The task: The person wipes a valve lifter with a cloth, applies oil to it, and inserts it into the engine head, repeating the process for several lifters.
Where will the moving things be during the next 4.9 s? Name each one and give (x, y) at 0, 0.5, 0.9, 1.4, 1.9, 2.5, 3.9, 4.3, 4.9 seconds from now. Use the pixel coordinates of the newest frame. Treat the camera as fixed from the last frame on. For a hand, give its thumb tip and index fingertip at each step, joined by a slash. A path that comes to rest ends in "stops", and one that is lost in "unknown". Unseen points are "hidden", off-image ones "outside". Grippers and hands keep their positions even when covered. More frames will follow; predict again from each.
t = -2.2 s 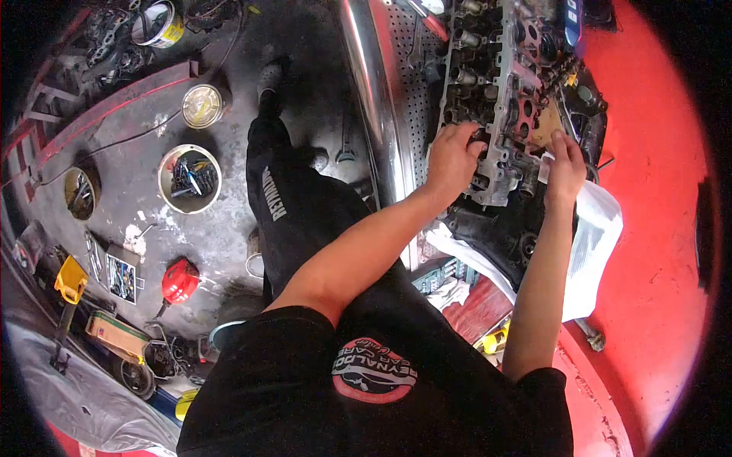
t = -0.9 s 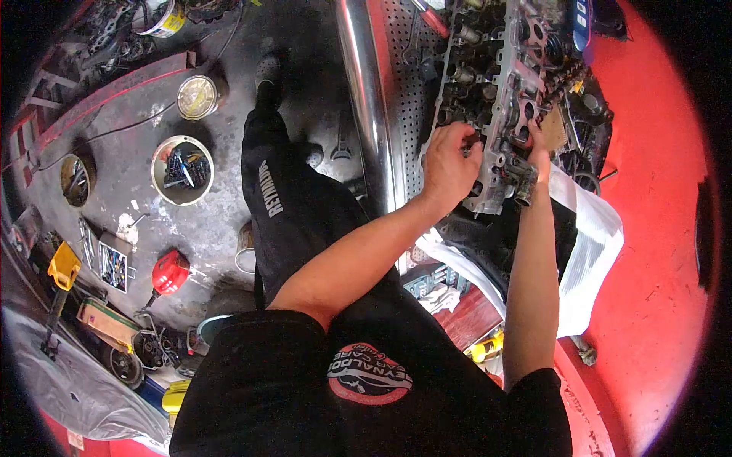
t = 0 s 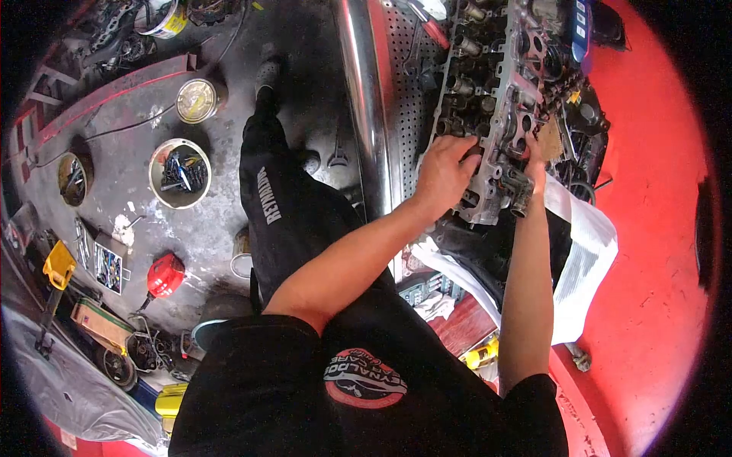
aluminium engine cylinder head: (494, 106) (493, 108) (494, 106) (494, 104) (494, 106) (496, 103) (494, 92) (488, 93) (497, 92)
left hand: (474, 157)/(471, 141) (466, 167)/(477, 153) (462, 172)/(476, 151) (464, 165)/(480, 153) (461, 172)/(477, 149) (463, 171)/(479, 158) (448, 170)/(458, 159) (454, 177)/(468, 172) (442, 184)/(461, 161)
right hand: (531, 131)/(522, 139) (529, 132)/(518, 144) (529, 134)/(520, 137) (530, 130)/(514, 133) (529, 133)/(515, 143) (529, 133)/(515, 140) (525, 141)/(512, 151) (517, 141)/(517, 158) (535, 138)/(516, 151)

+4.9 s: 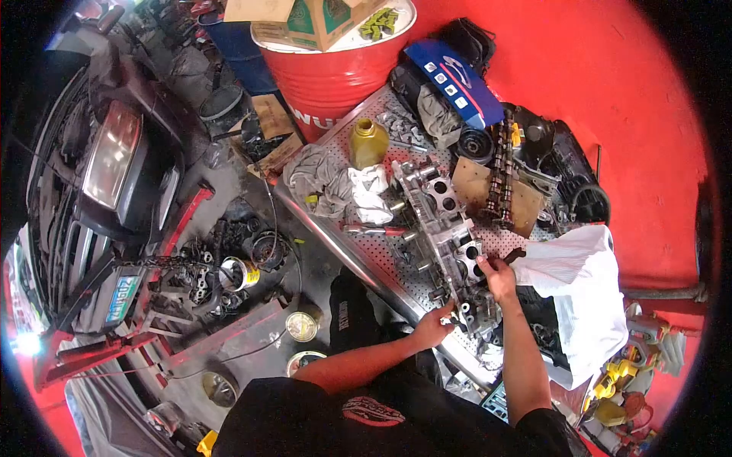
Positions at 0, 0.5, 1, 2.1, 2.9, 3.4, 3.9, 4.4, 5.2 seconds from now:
metal valve lifter: hidden hidden hidden hidden (386, 26) (386, 108) (417, 318) (369, 353) (351, 329)
strip of yellow tape: hidden hidden hidden hidden hidden (378, 107) (408, 316) (360, 356) (350, 327)
left hand: (451, 324)/(455, 303) (454, 327)/(458, 314) (385, 254)/(384, 248) (316, 182)/(325, 174) (383, 31)/(379, 30) (372, 105)/(397, 111) (398, 318)/(408, 300) (355, 347)/(362, 345) (320, 301)/(323, 300)
right hand: (479, 258)/(487, 263) (477, 259)/(490, 263) (485, 264)/(495, 260) (355, 181)/(346, 193) (354, 215)/(363, 208) (390, 150)/(410, 123) (404, 332)/(414, 303) (368, 363)/(379, 331) (360, 335)/(353, 328)

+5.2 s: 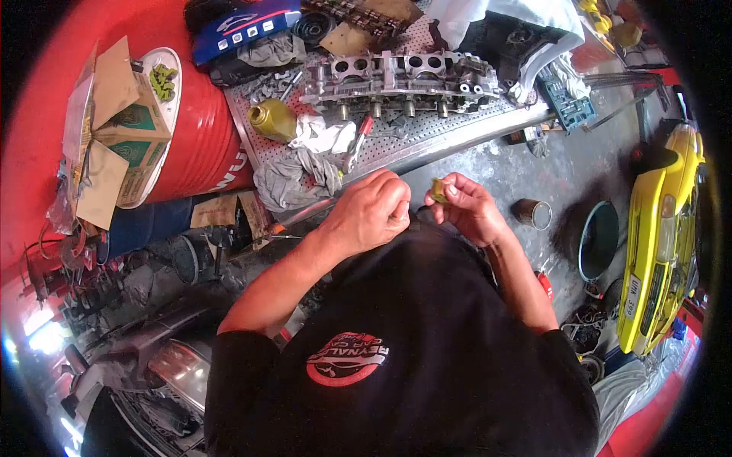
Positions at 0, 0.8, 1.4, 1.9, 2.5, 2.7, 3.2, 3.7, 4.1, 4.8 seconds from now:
metal valve lifter: (439, 190) (469, 185) (495, 167) (493, 165) (484, 165) (482, 162) (480, 155) (486, 155) (507, 166) (529, 180)
strip of yellow tape: (437, 190) (467, 185) (493, 169) (490, 170) (483, 168) (481, 167) (491, 178) hidden hidden hidden
left hand: (401, 204)/(401, 199) (459, 175)/(465, 163) (488, 172)/(494, 144) (477, 172)/(488, 165) (473, 180)/(478, 171) (472, 186)/(477, 180) (469, 187)/(469, 181) (440, 183)/(437, 180) (472, 187)/(473, 185) (522, 186)/(528, 167)
right hand: (449, 183)/(439, 188) (479, 178)/(469, 183) (508, 162)/(494, 162) (504, 162)/(489, 163) (482, 162)/(480, 164) (481, 152)/(478, 155) (491, 146)/(480, 150) (505, 150)/(485, 151) (522, 170)/(508, 166) (535, 180)/(523, 176)

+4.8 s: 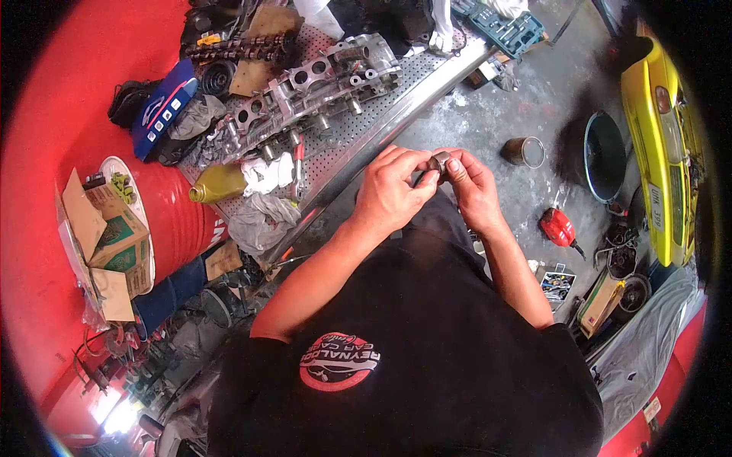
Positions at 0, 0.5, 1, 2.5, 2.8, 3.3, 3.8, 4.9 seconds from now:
metal valve lifter: (439, 165) (421, 171) (406, 167) (250, 188) (253, 191) hidden hidden hidden
small white cloth: (268, 174) (268, 174) (268, 174) (271, 188) (264, 178) (296, 178) (308, 187) (271, 174)
left hand: (431, 177)/(430, 153) (408, 164)/(410, 155) (396, 160)/(397, 161) (258, 195)/(243, 193) (248, 188)/(243, 187) (267, 190)/(260, 178) (280, 186)/(282, 176) (252, 184)/(243, 180)
right hand: (449, 161)/(434, 161) (427, 171)/(420, 171) (411, 175)/(406, 170) (249, 182)/(247, 188) (252, 181)/(248, 187) (270, 187)/(258, 185) (297, 198)/(290, 195) (236, 167)/(238, 170)

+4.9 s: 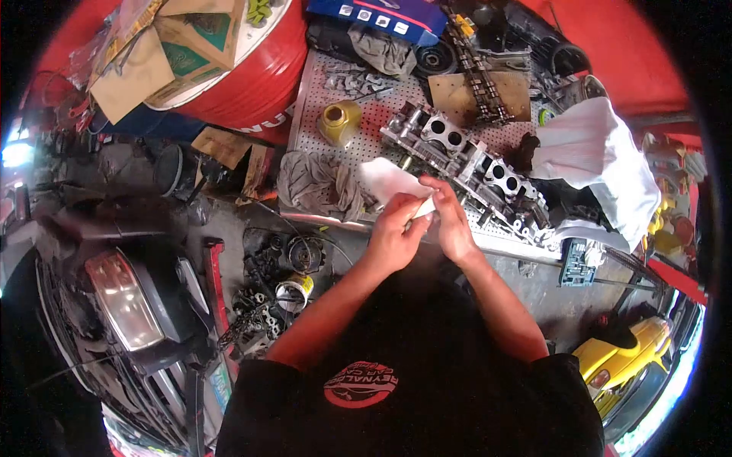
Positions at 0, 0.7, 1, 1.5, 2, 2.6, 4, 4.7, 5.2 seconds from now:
metal valve lifter: hidden hidden hidden (487, 209) (454, 208) (478, 306) (470, 278) (481, 209) hidden
small white cloth: (395, 185) (419, 209) (432, 238) (361, 221) (372, 176) stops
left hand: (429, 218)/(425, 203) (431, 235)/(432, 223) (433, 222)/(437, 228) (343, 179)/(341, 159) (450, 240)/(453, 216) (480, 312)/(473, 305) (478, 281)/(463, 277) (491, 217)/(481, 209) (493, 219)/(486, 214)
right hand: (438, 192)/(423, 185) (427, 184)/(416, 189) (439, 183)/(427, 182) (478, 182)/(444, 178) (468, 181)/(434, 187) (485, 307)/(479, 303) (503, 166)/(503, 153) (494, 159)/(506, 145) (496, 154)/(508, 147)

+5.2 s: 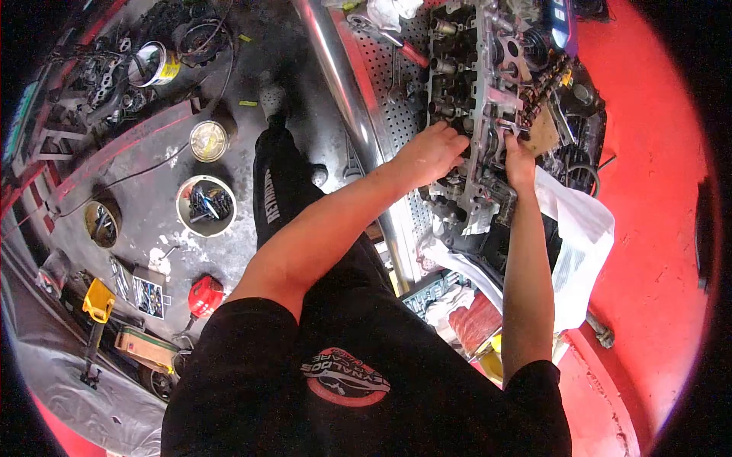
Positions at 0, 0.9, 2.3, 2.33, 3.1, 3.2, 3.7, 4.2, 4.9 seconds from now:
aluminium engine cylinder head: (478, 114) (479, 111) (473, 108) (472, 108) (460, 106) stops
left hand: (458, 163)/(458, 149) (463, 151)/(455, 141) (462, 150)/(454, 142) (464, 150)/(454, 143) (450, 119)/(447, 113) (507, 51)/(502, 45) unknown
right hand: (507, 131)/(508, 145) (507, 130)/(506, 142) (506, 140)/(498, 143) (504, 140)/(497, 145) (509, 143)/(506, 143) (532, 152)/(531, 149) (559, 108)/(560, 116) (565, 51)/(571, 57) (556, 140)/(543, 115)

